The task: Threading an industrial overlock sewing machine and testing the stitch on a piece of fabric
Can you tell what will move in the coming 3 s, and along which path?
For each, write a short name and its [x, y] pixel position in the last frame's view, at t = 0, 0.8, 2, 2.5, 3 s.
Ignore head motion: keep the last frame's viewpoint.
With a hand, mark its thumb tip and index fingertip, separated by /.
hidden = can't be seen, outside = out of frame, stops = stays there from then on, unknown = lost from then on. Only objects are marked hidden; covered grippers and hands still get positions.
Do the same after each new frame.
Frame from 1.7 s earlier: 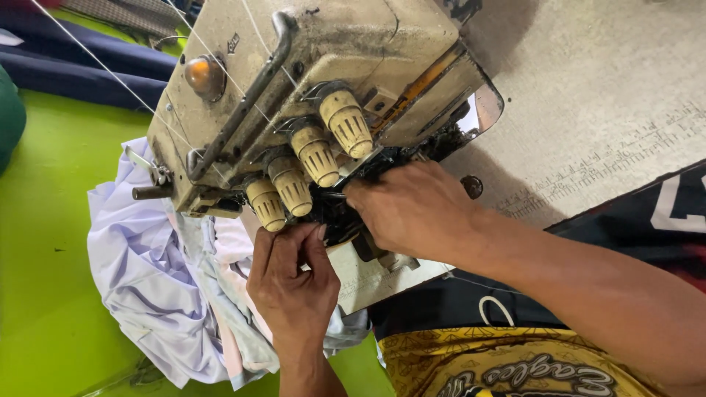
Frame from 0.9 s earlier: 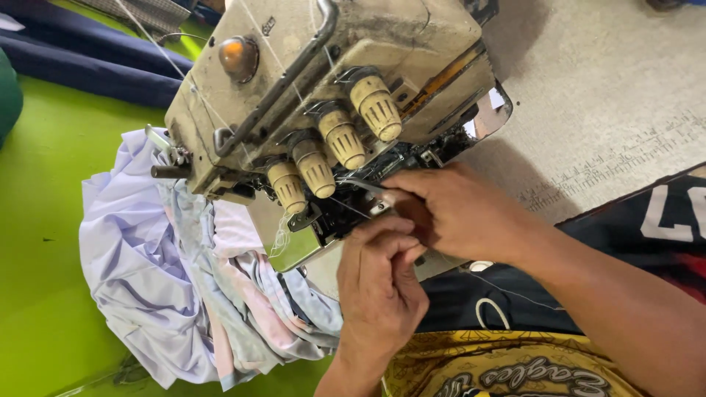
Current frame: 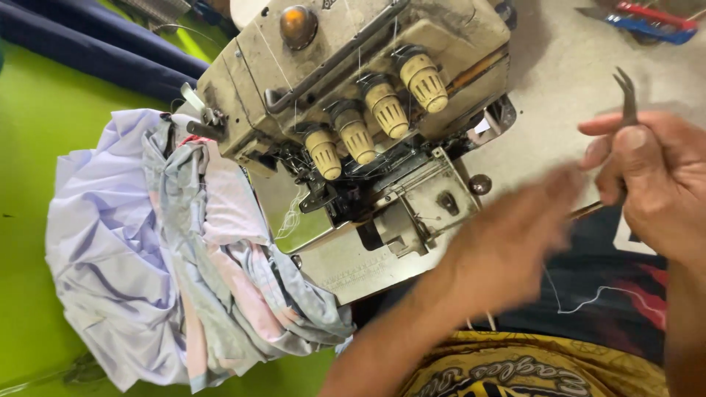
bent metal tweezers: [629, 101] [481, 268] [438, 283] [427, 284] [410, 239]
hinged front cover of the sewing machine: [425, 206] [425, 206] [425, 206] [409, 209] [381, 190]
length of white thread: [601, 290] [581, 322] [557, 284] hidden hidden
left hand: [542, 233]/[582, 191] [460, 291]/[451, 257] [449, 292]/[445, 264] [440, 288]/[442, 267] [425, 241]/[391, 204]
right hand: [617, 129]/[585, 130] [537, 239]/[511, 193] [461, 213]/[447, 202] unknown

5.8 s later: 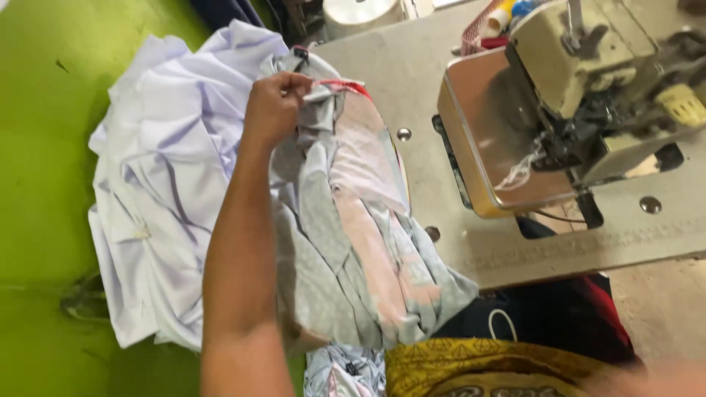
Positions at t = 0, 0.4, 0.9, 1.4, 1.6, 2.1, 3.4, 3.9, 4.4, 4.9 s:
gray and pink garment with red collar: [364, 204] [392, 202] [381, 217] [485, 290] [526, 318] stops
gray and pink garment with black collar: [289, 204] [289, 204] [319, 250] [346, 241] [350, 231] [371, 251] [430, 315] [449, 335] [430, 276] [464, 246]
left hand: [296, 94]/[312, 85] [336, 137]/[346, 133] [323, 139]/[343, 111] [338, 111]/[348, 96] [338, 97]/[346, 92] [322, 108]/[341, 100] [339, 242]/[344, 249] [443, 270]/[429, 239] [391, 176]/[393, 178] [498, 131]/[483, 126]
right hand: [511, 369]/[461, 321] [471, 303]/[461, 302] [428, 250]/[425, 212] unknown

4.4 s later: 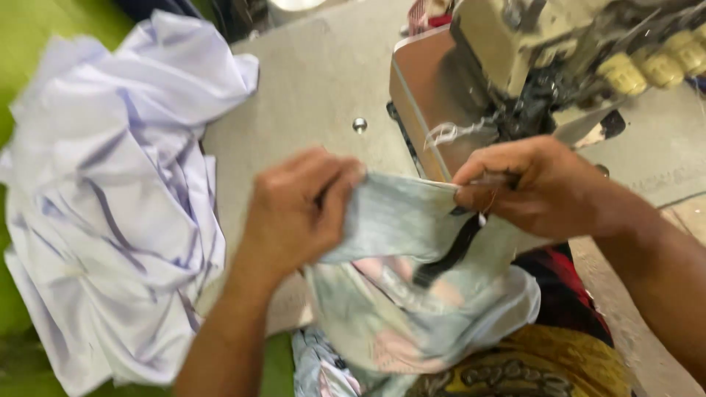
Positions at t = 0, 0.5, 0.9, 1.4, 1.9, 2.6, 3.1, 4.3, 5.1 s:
gray and pink garment with black collar: [414, 270] [437, 240] [448, 242] [453, 238] [453, 239] [448, 229] stops
left hand: [360, 168]/[362, 170] [466, 108]/[449, 103] [489, 147]/[488, 127] [494, 134]/[497, 108] [492, 128]/[491, 106] [477, 172]/[467, 166] [489, 154]/[510, 149] [450, 125]/[478, 107] [508, 146]/[498, 119]
right hand: [464, 200]/[454, 203] [520, 209]/[503, 209] [516, 221]/[501, 217] [530, 221]/[519, 230] [533, 210]/[522, 220] [520, 208]/[511, 215] [498, 217]/[496, 213] [507, 226]/[513, 232] [527, 217]/[507, 221]

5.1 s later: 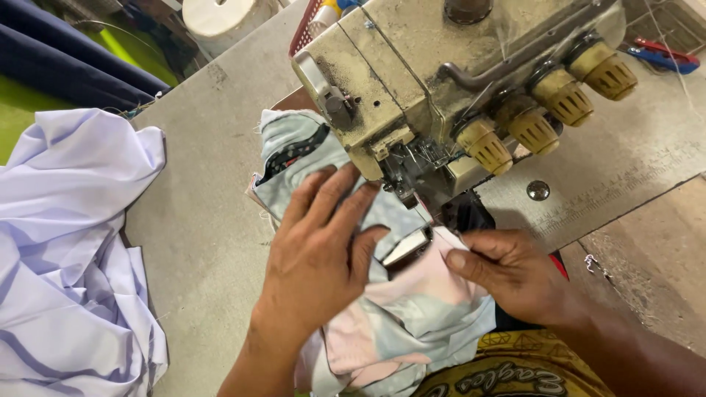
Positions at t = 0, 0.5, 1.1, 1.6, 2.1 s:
gray and pink garment with black collar: [381, 276] [373, 264] [361, 248] [372, 235] [372, 243]
left hand: [385, 223]/[376, 187] [302, 211]/[309, 204] [393, 260]/[398, 230] [413, 268]/[416, 228] [371, 222]/[380, 178]
right hand: [453, 261]/[438, 262] [445, 252]/[440, 252] [475, 272]/[482, 288] [480, 273]/[471, 297] [449, 261]/[474, 282]

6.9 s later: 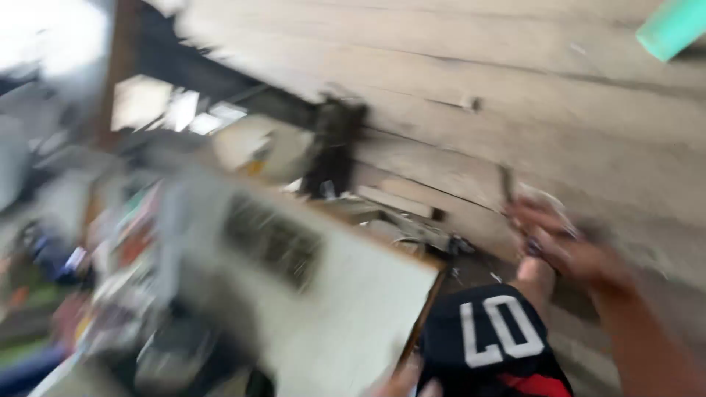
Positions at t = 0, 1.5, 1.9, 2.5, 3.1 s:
red and blue thread snips: [527, 226] outside outside outside outside
right hand: [532, 233]/[512, 207] outside/[563, 372] [657, 380]/[674, 383] outside outside

